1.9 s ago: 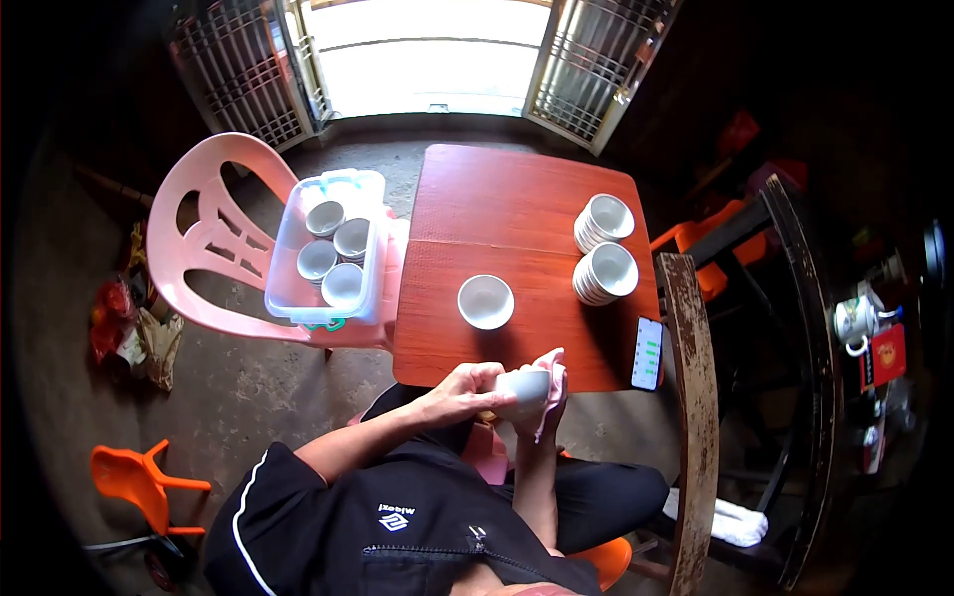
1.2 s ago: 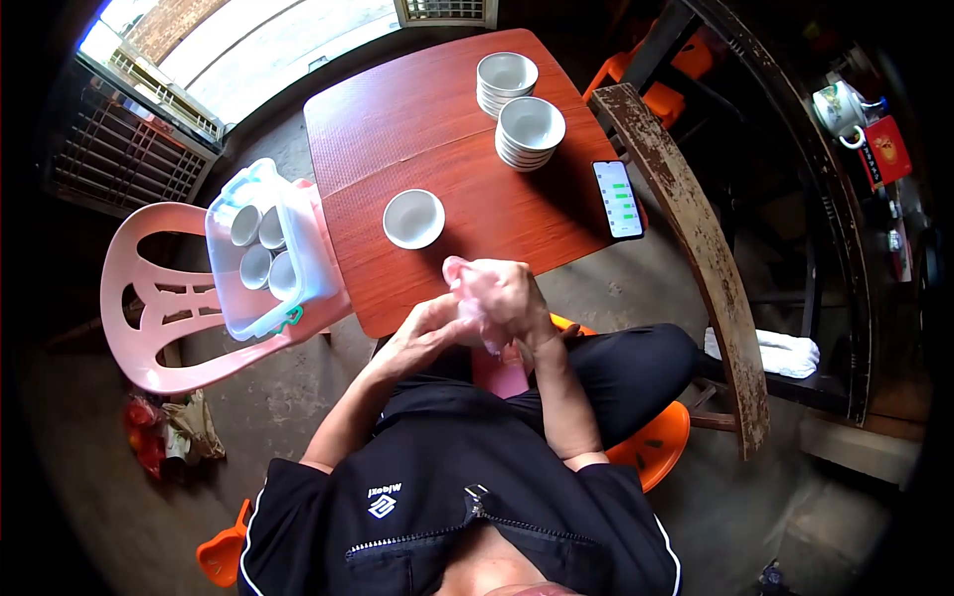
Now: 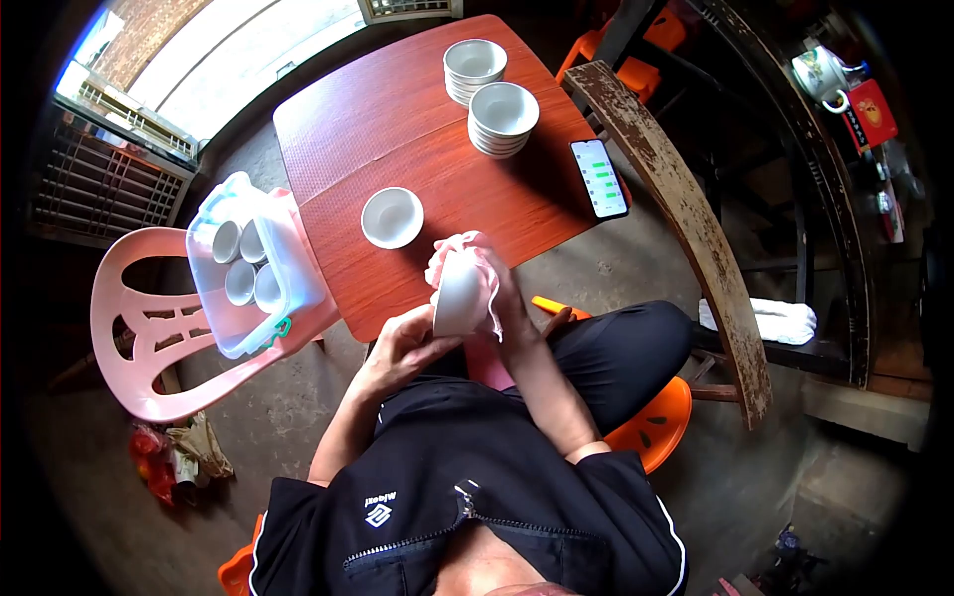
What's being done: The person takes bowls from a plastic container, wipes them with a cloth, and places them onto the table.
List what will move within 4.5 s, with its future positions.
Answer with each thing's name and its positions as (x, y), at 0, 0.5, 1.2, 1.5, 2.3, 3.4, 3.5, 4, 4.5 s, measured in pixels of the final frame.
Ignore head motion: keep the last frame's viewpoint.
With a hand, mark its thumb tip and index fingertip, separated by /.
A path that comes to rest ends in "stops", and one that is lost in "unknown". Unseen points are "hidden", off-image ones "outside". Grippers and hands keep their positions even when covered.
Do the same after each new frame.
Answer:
white ceramic bowl: (459, 295) (429, 279) (425, 287) (417, 285) (426, 336) (464, 321) (467, 317) (464, 336) hidden
pink cloth: (471, 271) (453, 283) (427, 290) (419, 288) (417, 335) (485, 312) (488, 311) (479, 340) (446, 336)
left hand: (457, 350)/(460, 323) (432, 312)/(443, 294) (394, 306)/(407, 297) (384, 308)/(402, 291) (439, 357)/(448, 330) (464, 353)/(468, 338) (466, 349)/(468, 335) (468, 365)/(471, 356) (456, 353)/(463, 340)
right hand: (472, 251)/(440, 251) (450, 283)/(445, 247) (590, 213)/(611, 199) (587, 213)/(606, 201) (408, 316)/(400, 278) (478, 283)/(454, 280) (488, 275)/(459, 277) (442, 305)/(437, 300) (434, 321)/(442, 310)

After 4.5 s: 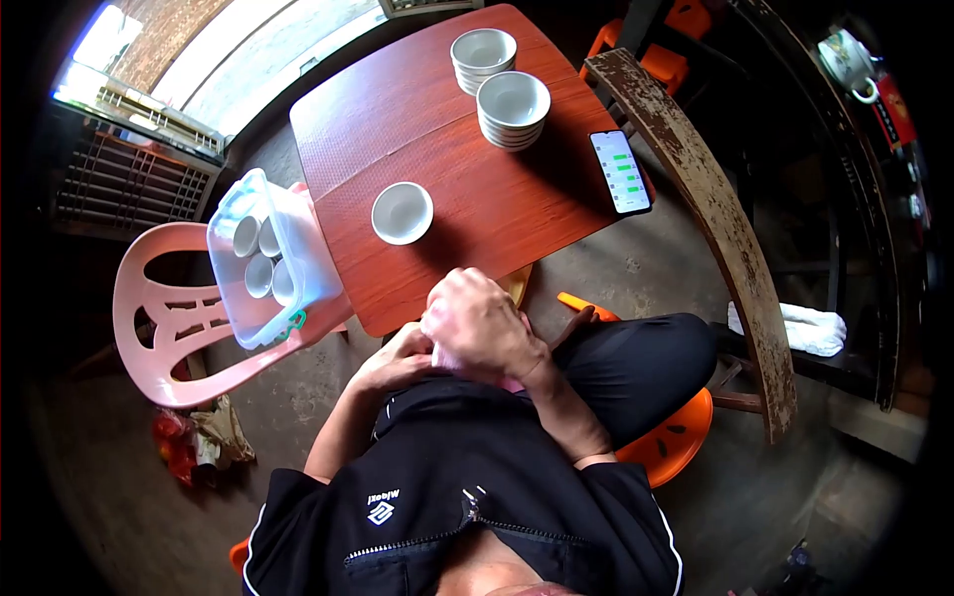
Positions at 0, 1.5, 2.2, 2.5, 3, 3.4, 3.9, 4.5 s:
white ceramic bowl: hidden (402, 292) (429, 316) (435, 278) (401, 311) (452, 307) (453, 291) (440, 258)
pink cloth: (444, 337) (398, 301) (457, 297) (468, 293) (382, 300) (459, 271) (474, 262) (452, 253)
left hand: (454, 355)/(464, 341) (382, 299)/(412, 278) (405, 319)/(437, 297) (426, 327)/(444, 283) (426, 331)/(427, 305) (444, 358)/(459, 333) (445, 349)/(455, 330) (446, 311)/(453, 292)
right hand: (431, 322)/(441, 310) (406, 306)/(419, 262) (450, 283)/(437, 247) (477, 288)/(472, 259) (395, 320)/(383, 298) (461, 252)/(433, 258) (467, 246)/(444, 253) (455, 280)/(461, 244)

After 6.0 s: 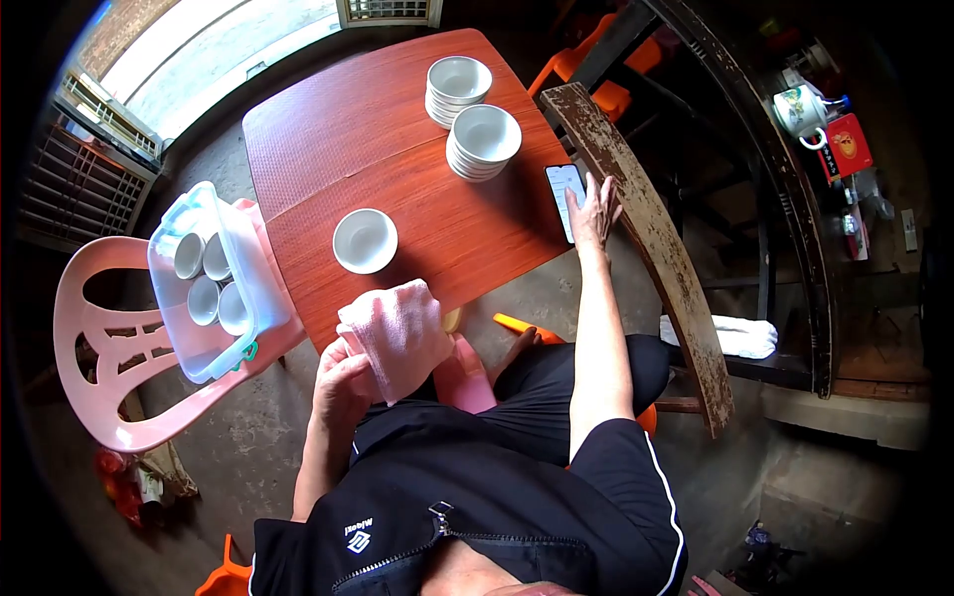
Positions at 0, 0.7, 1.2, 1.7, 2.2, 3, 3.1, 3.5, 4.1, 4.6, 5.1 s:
white ceramic bowl: (395, 340) (390, 344) (408, 338) (452, 341) (380, 429) (393, 460) (399, 448) (413, 416) (422, 423) (440, 423) (427, 411)
pink cloth: (396, 338) (392, 343) (410, 337) (459, 341) (393, 440) (388, 464) (390, 429) (432, 385) (451, 401) (459, 402) (452, 389)
smartphone: (569, 201) (571, 195) (629, 191) (636, 201) stops
left hand: (363, 358)/(373, 333) (358, 363)/(371, 340) (377, 361)/(391, 337) (436, 359)/(441, 334) (375, 448)/(394, 419) (392, 487)/(397, 470) (400, 480)/(405, 464) (418, 454)/(421, 436) (419, 459)/(417, 449) (426, 458)/(428, 441) (421, 443)/(418, 422)
right hand: (565, 191)/(591, 173) (563, 222)/(602, 178) (626, 215)/(652, 179) (530, 349)/(520, 299) (396, 418)/(381, 386) (371, 449)/(364, 443) (381, 412)/(371, 422) (412, 372)/(408, 386) (431, 405)/(419, 396) (435, 399)/(418, 397) (428, 376)/(425, 386)

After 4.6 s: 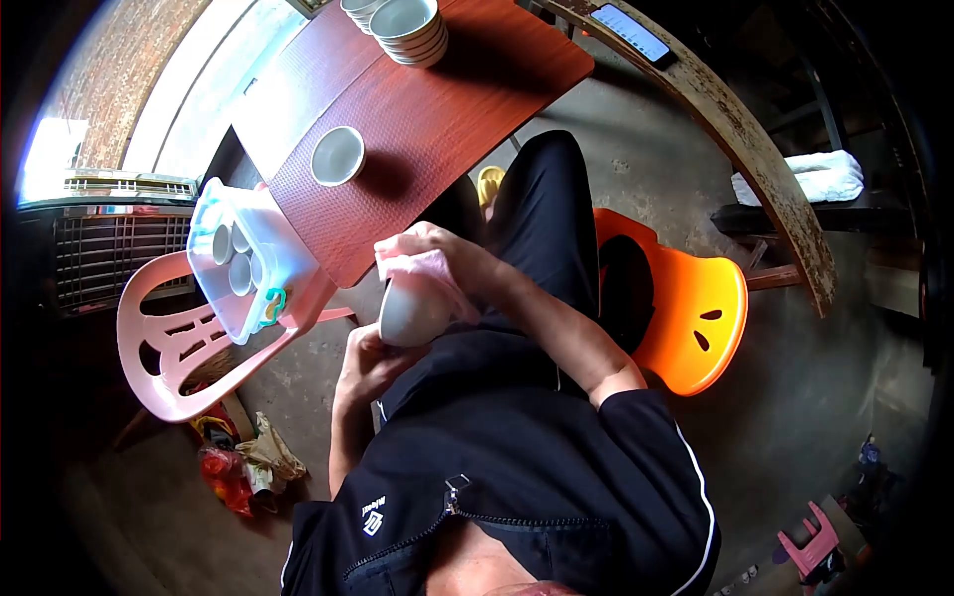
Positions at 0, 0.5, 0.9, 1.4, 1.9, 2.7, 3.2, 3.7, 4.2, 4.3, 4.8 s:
white ceramic bowl: (416, 305) (387, 289) (379, 318) (332, 335) (313, 372) (305, 365) (345, 356) (359, 342) (298, 318) (295, 319) (325, 301)
pink cloth: (425, 273) (411, 257) (390, 293) (318, 339) (302, 379) (295, 363) (331, 339) (343, 317) (314, 315) (306, 309) (342, 298)
left hand: (418, 356)/(418, 334) (384, 328)/(384, 306) (376, 339)/(385, 317) (327, 326)/(338, 300) (302, 368)/(313, 336) (291, 372)/(307, 323) (323, 378)/(337, 326) (311, 351)/(337, 297) (321, 342)/(319, 316) (314, 339)/(310, 308) (293, 311)/(303, 273)
right hand: (386, 270)/(375, 275) (374, 246)/(384, 263) (349, 262)/(362, 282) (309, 324)/(305, 306) (288, 364)/(277, 352) (302, 355)/(284, 333) (315, 305)/(305, 313) (337, 291)/(323, 285) (321, 335)/(325, 265) (316, 337)/(315, 275) (344, 284)/(330, 288)

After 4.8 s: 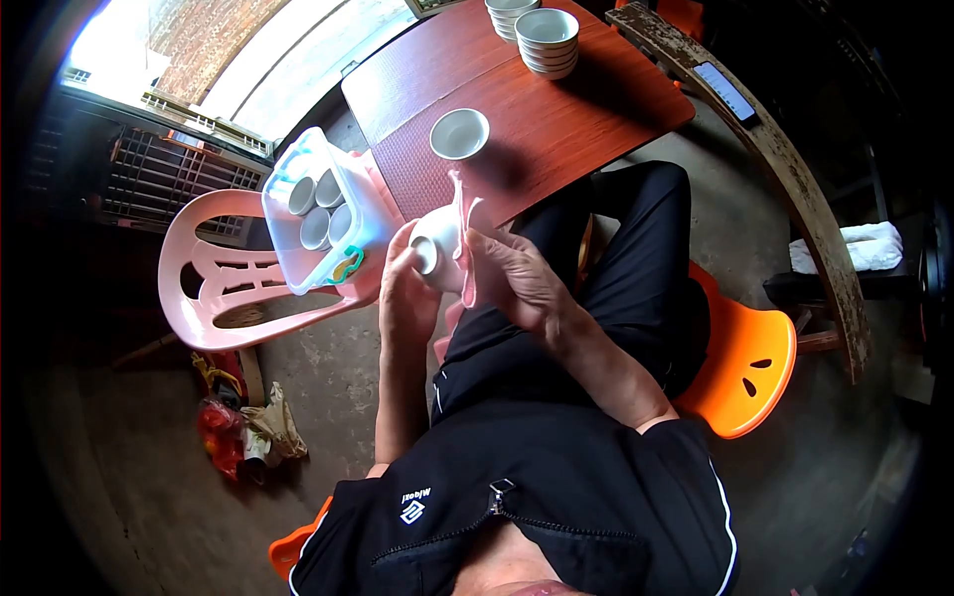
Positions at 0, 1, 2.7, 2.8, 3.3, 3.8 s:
white ceramic bowl: (443, 249) (427, 269) (425, 271) (423, 274) (421, 269) (425, 254)
pink cloth: (468, 246) (424, 293) (408, 299) (437, 293) (434, 280) (430, 285)
left hand: (404, 250)/(418, 221) (375, 258)/(420, 237) (394, 240)/(431, 235) (393, 242)/(428, 234) (391, 253)/(415, 226) (379, 246)/(413, 224)
right hand: (476, 231)/(457, 234) (441, 337)/(428, 327) (435, 347)/(407, 295) (437, 333)/(416, 296) (439, 311)/(423, 288) (442, 306)/(421, 283)

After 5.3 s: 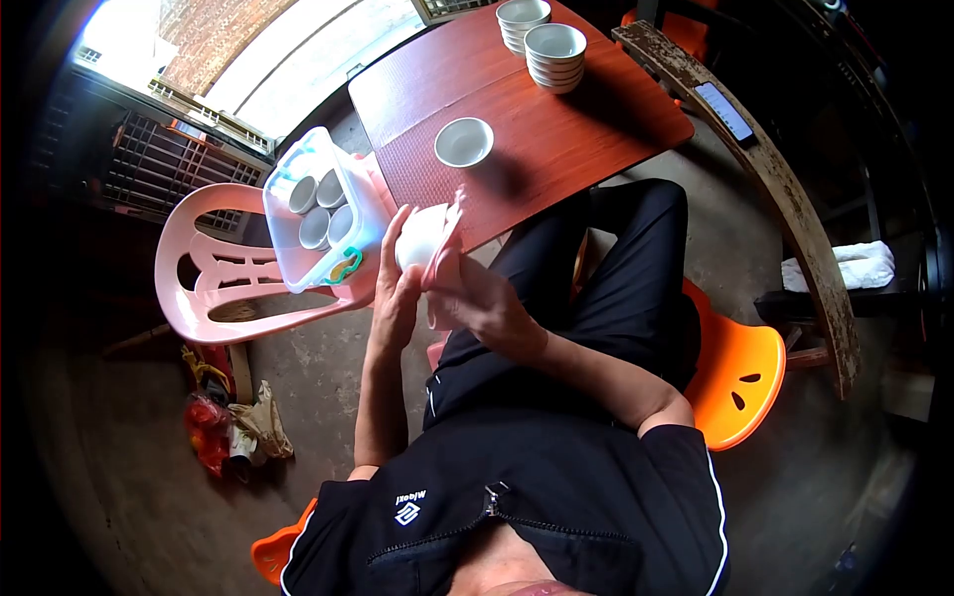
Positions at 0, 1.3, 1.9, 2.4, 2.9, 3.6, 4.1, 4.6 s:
white ceramic bowl: (426, 244) (424, 265) (427, 263) (401, 281) (394, 284) (402, 268) (418, 254) (434, 257)
pink cloth: (444, 262) (435, 282) (439, 288) (429, 301) (418, 312) (427, 271) (429, 278) (447, 277)
left hand: (400, 261)/(408, 215) (386, 242)/(419, 229) (394, 250)/(421, 230) (363, 279)/(392, 234) (365, 266)/(397, 235) (377, 275)/(396, 233) (383, 240)/(413, 220) (406, 242)/(432, 234)
right hand: (439, 308)/(428, 273) (437, 312)/(425, 295) (436, 319)/(423, 295) (420, 341)/(406, 320) (418, 334)/(402, 314) (419, 298)/(407, 296) (431, 315)/(412, 293) (433, 308)/(424, 292)

